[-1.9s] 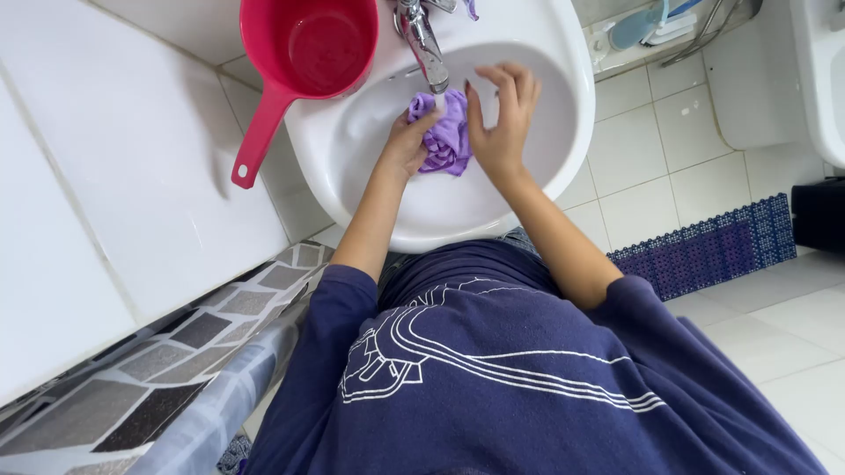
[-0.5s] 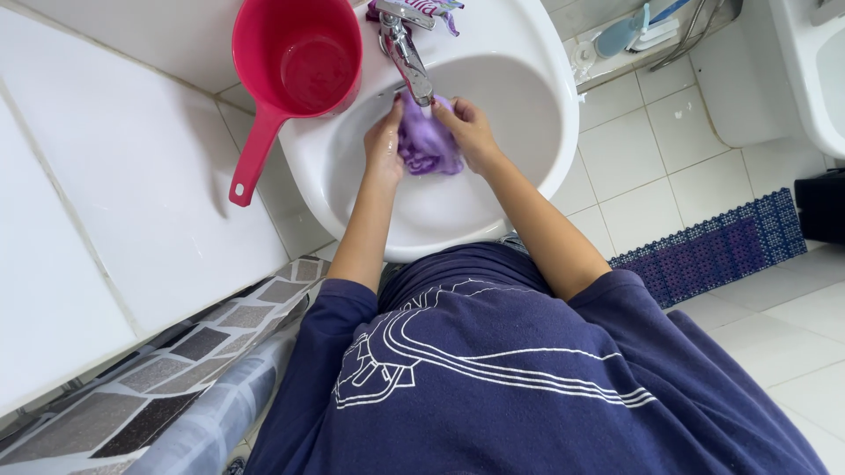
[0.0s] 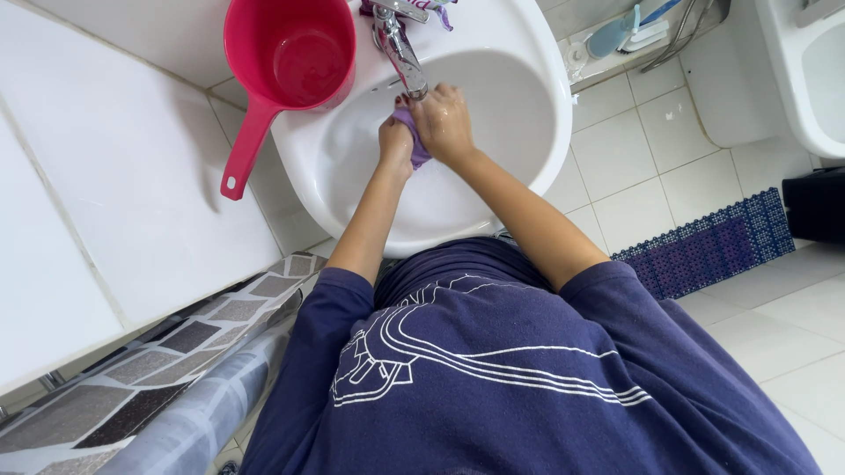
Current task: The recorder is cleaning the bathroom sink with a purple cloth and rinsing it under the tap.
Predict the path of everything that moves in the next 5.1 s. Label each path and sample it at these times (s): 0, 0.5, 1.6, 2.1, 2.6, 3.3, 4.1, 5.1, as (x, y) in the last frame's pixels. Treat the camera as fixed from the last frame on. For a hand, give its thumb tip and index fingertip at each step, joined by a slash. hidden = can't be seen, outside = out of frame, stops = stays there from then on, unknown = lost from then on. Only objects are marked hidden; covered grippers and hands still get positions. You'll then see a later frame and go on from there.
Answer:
purple striped cloth: (411, 135) (412, 130) (431, 120) (414, 126) (407, 136) (428, 130) (439, 155) hidden
left hand: (401, 100)/(417, 109) (407, 105)/(399, 92) (408, 139)/(392, 128) (369, 100)/(387, 98) (390, 109)/(413, 117) (395, 121)/(411, 127) (413, 122)/(425, 139) (488, 195)/(461, 184)
right hand: (413, 104)/(414, 105) (428, 108)/(435, 97) (452, 74)/(461, 86) (418, 108)/(412, 107) (386, 134)/(400, 139) (429, 105)/(431, 94) (430, 121)/(422, 129) (376, 172)/(401, 170)

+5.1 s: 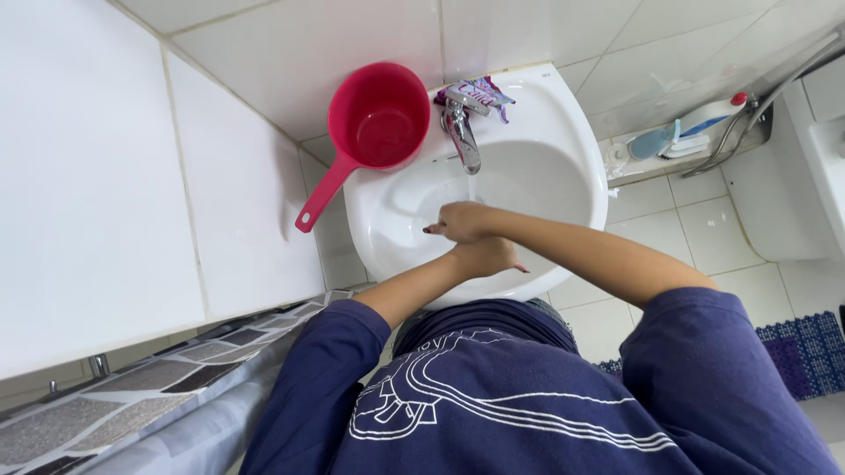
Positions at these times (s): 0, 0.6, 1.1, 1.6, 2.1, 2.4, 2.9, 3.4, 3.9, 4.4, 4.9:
purple striped cloth: hidden (425, 202) (437, 213) (447, 223) (489, 216) (483, 224) (474, 236) (474, 237) (475, 237) (472, 240) (470, 243)
chrome faucet lever: (467, 102) (467, 102) (461, 111) (450, 105) stops
left hand: (527, 271)/(501, 256) (475, 207)/(460, 233) (428, 200)/(433, 238) (387, 195)/(407, 214) (450, 191)/(466, 187) (478, 211)/(509, 230) (464, 209)/(478, 193) (492, 236)/(505, 228) (511, 252)/(503, 251) (503, 231)/(498, 230) (497, 248)/(492, 247)
right hand: (426, 233)/(449, 234) (504, 133)/(497, 125) (476, 156)/(478, 126) (462, 202)/(468, 175) (471, 200)/(493, 196) (438, 279)/(468, 272) (466, 221)/(453, 212) (469, 189)/(472, 216) (425, 223)/(464, 227) (436, 227)/(467, 237) (438, 231)/(471, 247)

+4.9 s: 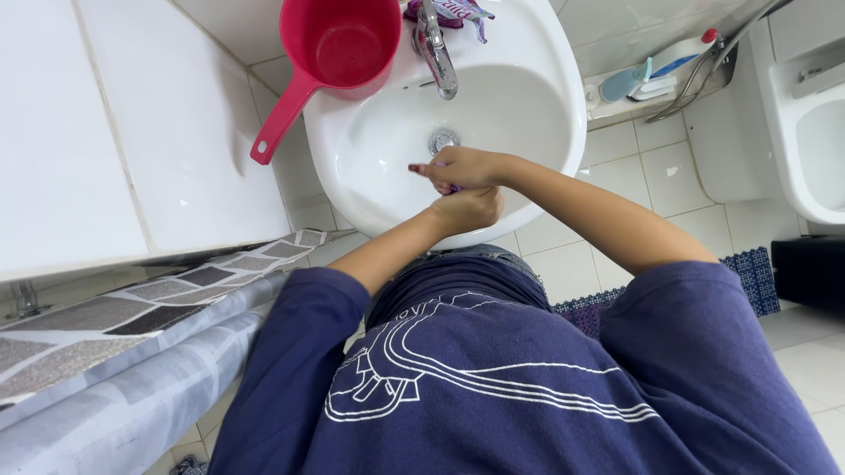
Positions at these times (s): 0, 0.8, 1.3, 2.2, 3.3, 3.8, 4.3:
purple striped cloth: (454, 189) (545, 169) (556, 176) (568, 160) (460, 84) (534, 147) (398, 128)
left hand: (482, 195)/(477, 193) (519, 186)/(518, 168) (496, 178)/(491, 171) (491, 202)/(492, 204) (434, 208)/(443, 205) (412, 197)/(420, 192) (348, 199)/(350, 184)
right hand: (420, 176)/(454, 194) (574, 118)/(565, 127) (582, 146)/(609, 146) (563, 141)/(619, 112) (455, 128)/(441, 86) (513, 187)/(522, 153) (363, 142)/(392, 112)

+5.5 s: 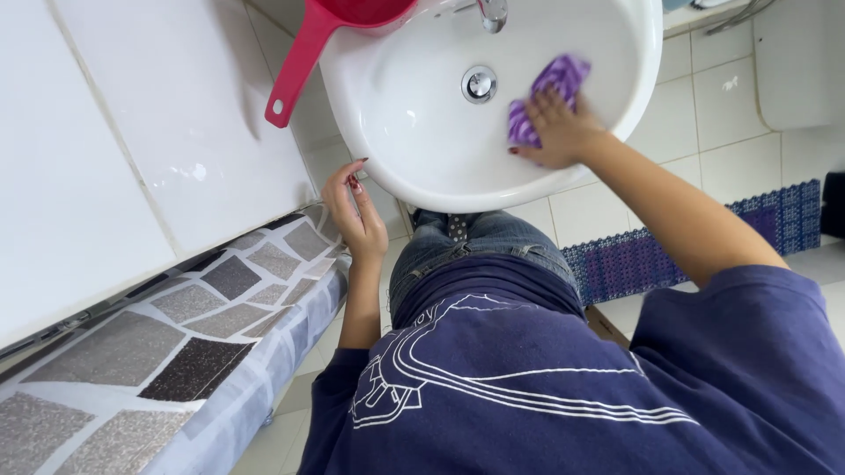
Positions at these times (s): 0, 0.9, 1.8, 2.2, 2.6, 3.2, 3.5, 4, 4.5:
purple striped cloth: (548, 99) (661, 116) (660, 94) (660, 84) (716, 128) (592, 169) (527, 197) (524, 191) (502, 160)
left hand: (358, 184)/(360, 164) (417, 162)/(418, 142) (432, 172)/(429, 149) (466, 152)/(468, 132) (549, 168)/(556, 138) (543, 188)/(546, 152) (511, 204)/(508, 174) (535, 219)/(498, 137) (526, 181)/(502, 129)
right hand: (511, 150)/(525, 98) (638, 126)/(638, 110) outside (640, 82)/(652, 81) (691, 150)/(707, 134) (597, 208)/(638, 116) (540, 203)/(536, 181) (548, 199)/(561, 182) (607, 122)/(621, 86)

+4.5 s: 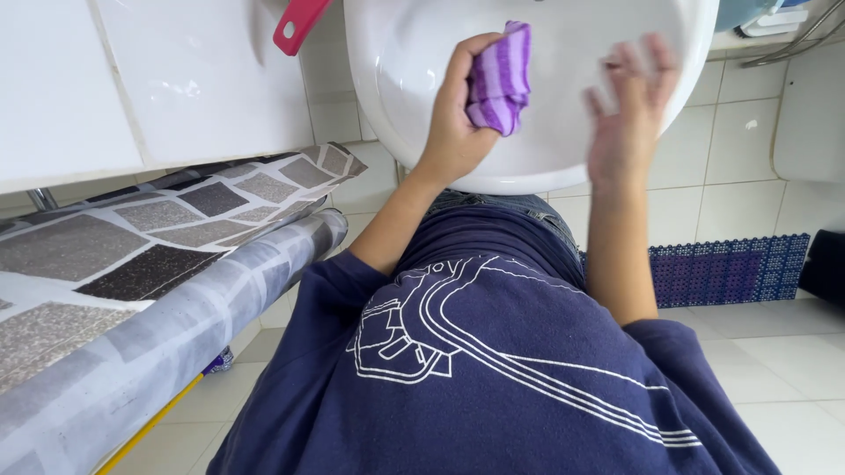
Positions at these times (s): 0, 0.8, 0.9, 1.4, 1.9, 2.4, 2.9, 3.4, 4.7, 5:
purple striped cloth: (500, 79) (533, 104) (508, 121) (538, 118) (525, 65) (499, 69) hidden hidden (532, 32) (529, 66)
left hand: (520, 111)/(507, 39) (476, 80)/(525, 85) (474, 56)/(527, 76) (570, 108)/(569, 49) (491, 25)/(536, 36) outside/(495, 37) (569, 171)/(545, 140) (544, 143)/(517, 109) outside/(491, 8) outside/(530, 44)
right hand: (617, 70)/(640, 37) (519, 96)/(553, 83) (479, 124)/(505, 97) (558, 66)/(529, 75) (481, 117)/(531, 90) (546, 75)/(526, 103) (549, 14)/(553, 71) (442, 53)/(502, 85) (502, 40)/(548, 14) (506, 35)/(522, 35)

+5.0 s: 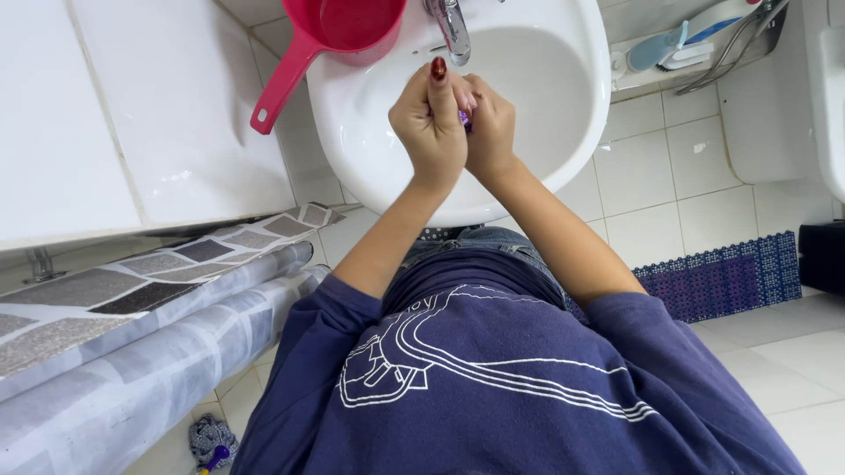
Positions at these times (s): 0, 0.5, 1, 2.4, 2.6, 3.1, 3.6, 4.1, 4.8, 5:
purple striped cloth: (465, 119) (463, 142) (473, 152) (462, 166) (468, 157) (474, 140) (468, 148) (477, 148) (484, 124) (486, 123)
left hand: (436, 65)/(458, 102) (477, 35)/(455, 100) (483, 51)/(459, 110) (426, 167)/(507, 202) (467, 186)/(506, 198) (462, 118)/(470, 100) (479, 127)/(482, 111) (468, 150)/(478, 117) (462, 113)/(469, 134) (471, 127)/(479, 148)
right hand: (445, 97)/(457, 95) (435, 155)/(456, 157) (456, 165)/(466, 165) (461, 118)/(478, 118) (456, 115)/(496, 118) (477, 154)/(483, 154) (447, 157)/(464, 163) (474, 152)/(476, 156) (495, 153)/(487, 121) (490, 145)/(480, 128)

